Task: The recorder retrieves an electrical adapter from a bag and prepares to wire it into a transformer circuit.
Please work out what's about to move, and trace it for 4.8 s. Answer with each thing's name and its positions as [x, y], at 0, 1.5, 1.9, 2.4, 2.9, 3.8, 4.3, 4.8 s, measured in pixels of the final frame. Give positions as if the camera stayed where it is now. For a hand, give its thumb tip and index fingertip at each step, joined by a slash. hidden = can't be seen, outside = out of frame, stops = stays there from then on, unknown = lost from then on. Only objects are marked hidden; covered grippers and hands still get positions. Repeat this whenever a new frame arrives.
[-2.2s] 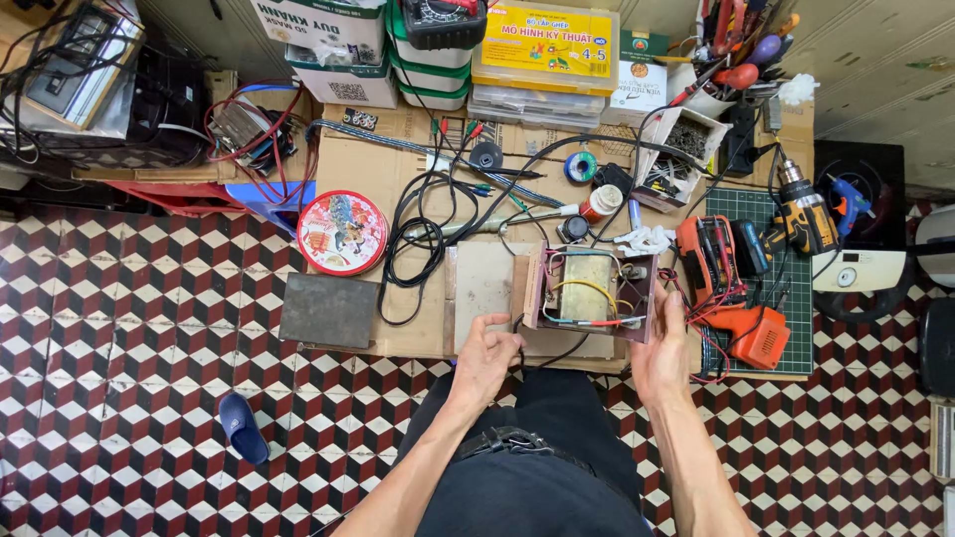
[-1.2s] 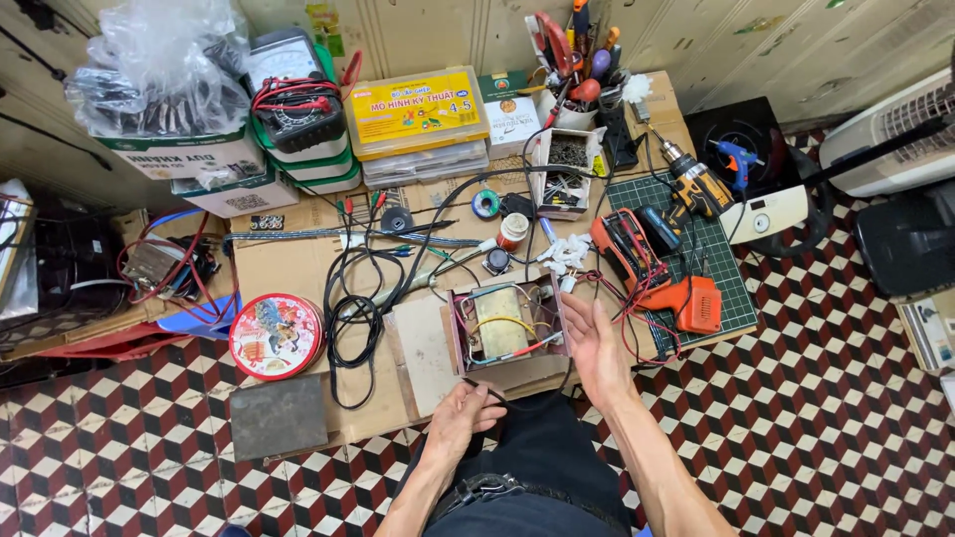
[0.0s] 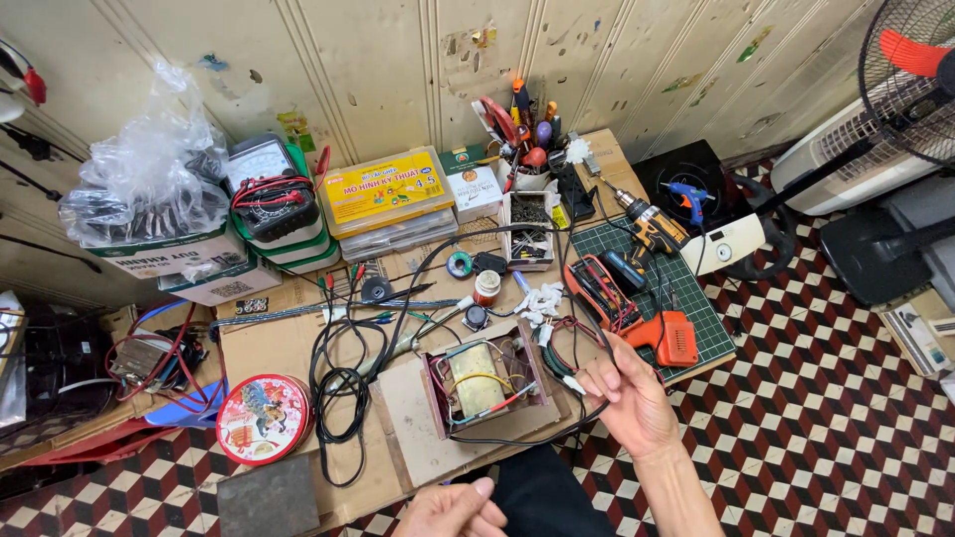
black power cord with plug: [594, 410] [684, 282] [677, 220] [574, 389] outside outside [421, 536] [432, 523]
left hand: [484, 487]/[490, 519] [634, 410]/[627, 403] [663, 319]/[639, 292] [558, 386]/[552, 364] outside/[314, 509] [293, 495]/[325, 515] [316, 443]/[335, 427] [326, 439]/[345, 422]
right hand: [625, 347]/[602, 338] [692, 127]/[667, 135] [713, 226]/[676, 228] [601, 401]/[572, 399] [557, 533]/[543, 529] [535, 454]/[518, 443] [516, 422]/[503, 422] [495, 417]/[475, 410]

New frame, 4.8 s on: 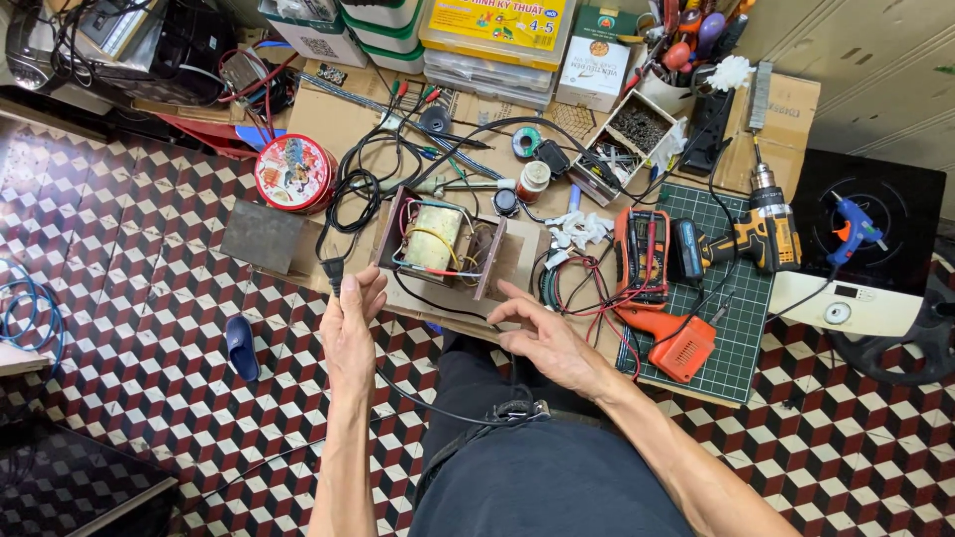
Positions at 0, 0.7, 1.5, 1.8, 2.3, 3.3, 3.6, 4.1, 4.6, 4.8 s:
black power cord with plug: [410, 395] [413, 399] [394, 402] [408, 373] [522, 296] [528, 283] stops
white plug-and-socket adapter with short black lead: [543, 283] [543, 283] [573, 313] [588, 306] [624, 294] [633, 305] [619, 299] [605, 301] stops
left hand: [345, 282]/[372, 270] [345, 281]/[375, 273] [275, 309]/[309, 285] [292, 246]/[321, 227] [402, 211]/[391, 200] [590, 357]/[581, 319] [577, 346]/[564, 302] [588, 344]/[570, 294] [590, 349]/[580, 297] [590, 349]/[581, 298]
right hand: [507, 343]/[492, 326] [503, 349]/[484, 329] [581, 279]/[579, 299] [597, 287]/[592, 296] [671, 286]/[644, 280] [686, 287]/[678, 256] [676, 286]/[673, 260] [642, 290]/[645, 271] [634, 290]/[639, 277] [633, 291]/[639, 276]

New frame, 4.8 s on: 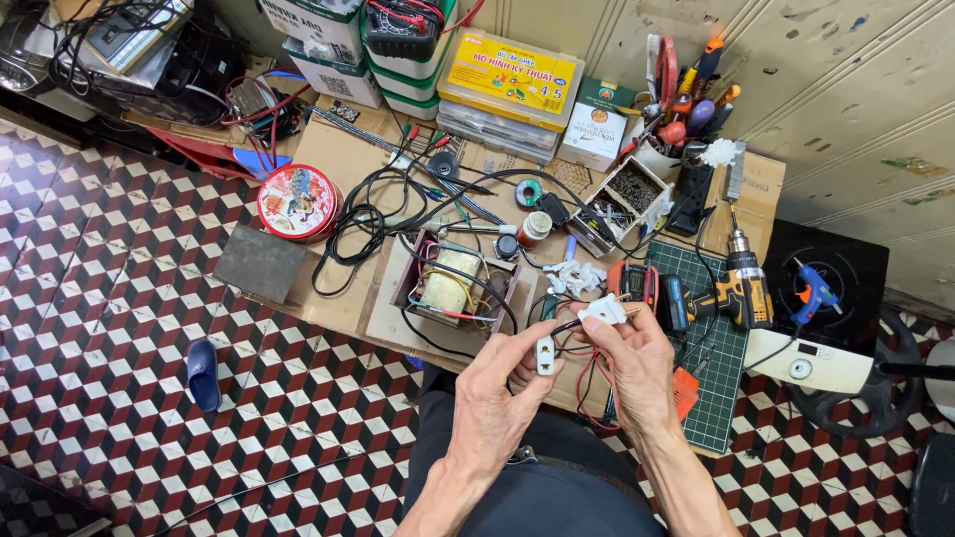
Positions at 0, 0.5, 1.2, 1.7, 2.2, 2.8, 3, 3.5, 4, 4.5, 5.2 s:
left hand: [559, 370]/[552, 322] [559, 371]/[553, 323] [556, 370]/[550, 324] [552, 371]/[546, 324] [545, 363]/[533, 320] [547, 365]/[535, 317] [548, 364]/[535, 316] [556, 370]/[537, 334] [556, 373]/[538, 339] [565, 378]/[543, 344] [567, 376]/[547, 342]
right hand: [594, 321]/[598, 308] [592, 324]/[599, 312] [593, 322]/[599, 311] [591, 324]/[596, 314] [590, 325]/[587, 304] [589, 325]/[582, 314] [590, 324]/[582, 314] [611, 317]/[596, 312] [605, 311]/[598, 307] [596, 316]/[577, 307] [585, 323]/[572, 309]

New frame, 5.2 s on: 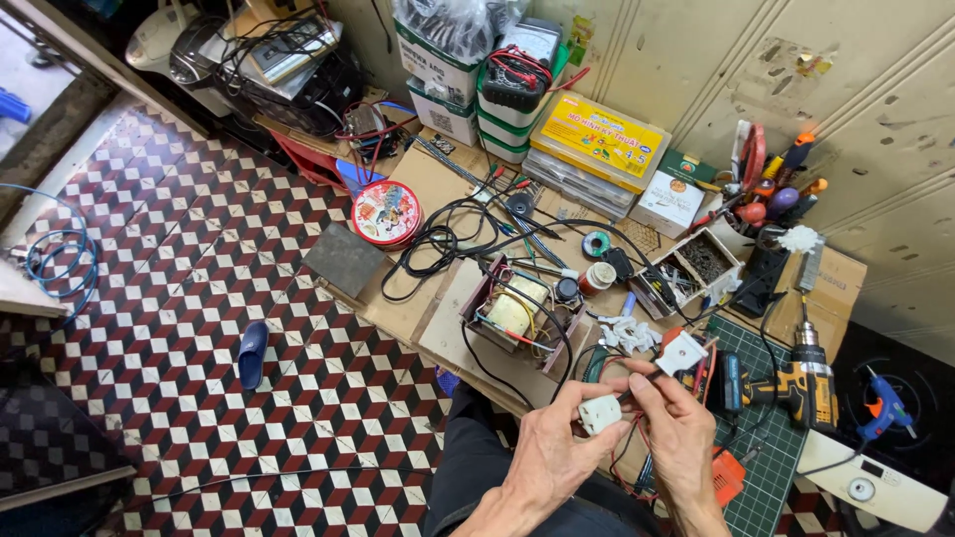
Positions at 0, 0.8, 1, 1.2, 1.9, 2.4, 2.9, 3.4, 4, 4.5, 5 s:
white plug-and-socket adapter with short black lead: [636, 388] [622, 377] [615, 398] [622, 387] [630, 384] [622, 379] [612, 387] [617, 394] [604, 415] [454, 393] [410, 398]
left hand: [624, 426]/[609, 388] [622, 422]/[603, 384] [625, 433]/[612, 389] [629, 424]/[620, 379] [623, 422]/[623, 375] [610, 410]/[608, 379] [595, 419]/[594, 398] [608, 406]/[612, 397] [607, 423]/[618, 419] [448, 393]/[452, 377] [400, 398]/[418, 396]
right hand: [641, 382]/[628, 366] [622, 381]/[612, 363] [624, 386]/[610, 368] [625, 383]/[607, 368] [627, 381]/[614, 364] [623, 380]/[614, 365] [643, 374]/[617, 359] [631, 380]/[612, 363] [635, 389]/[593, 379] [484, 435]/[491, 392] [404, 423]/[417, 383]

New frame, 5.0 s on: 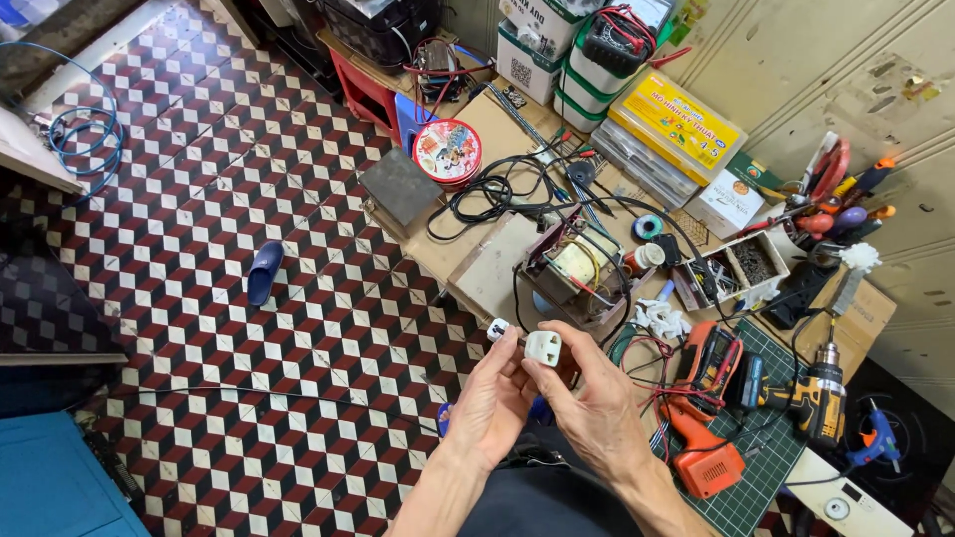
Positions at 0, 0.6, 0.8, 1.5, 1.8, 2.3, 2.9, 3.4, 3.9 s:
white plug-and-socket adapter with short black lead: [525, 340] [501, 353] [484, 354] [513, 347] [508, 347] [514, 347] [565, 347] [524, 263] [554, 206]
left hand: [506, 337]/[520, 337] [473, 341]/[492, 327] [470, 345]/[482, 328] [501, 339]/[516, 331] [509, 345]/[526, 330] [502, 335]/[516, 325] [561, 312]/[569, 295] [523, 245]/[530, 239] [537, 230]/[538, 218]
right hand: [530, 367]/[546, 327] [504, 394]/[520, 349] [501, 393]/[518, 355] [510, 372]/[532, 338] [508, 374]/[525, 340] [526, 380]/[538, 353] [638, 390]/[634, 357] [696, 369]/[692, 345] [695, 398]/[695, 382]

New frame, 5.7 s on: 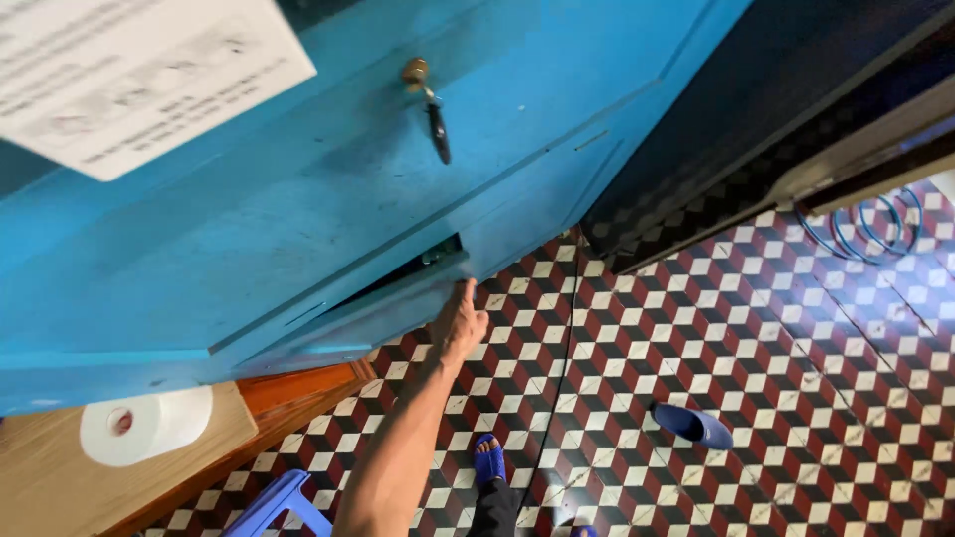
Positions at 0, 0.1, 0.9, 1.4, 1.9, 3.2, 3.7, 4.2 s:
blue cabinet door: [373, 310] [369, 330] [293, 422] [219, 475] [166, 527] [215, 509] [219, 492] [220, 483]
left hand: [483, 312]/[469, 278] [486, 339]/[468, 302] [344, 536]/[405, 496] outside outside [248, 522]/outside [249, 508]/[227, 534] [253, 495]/[228, 529]

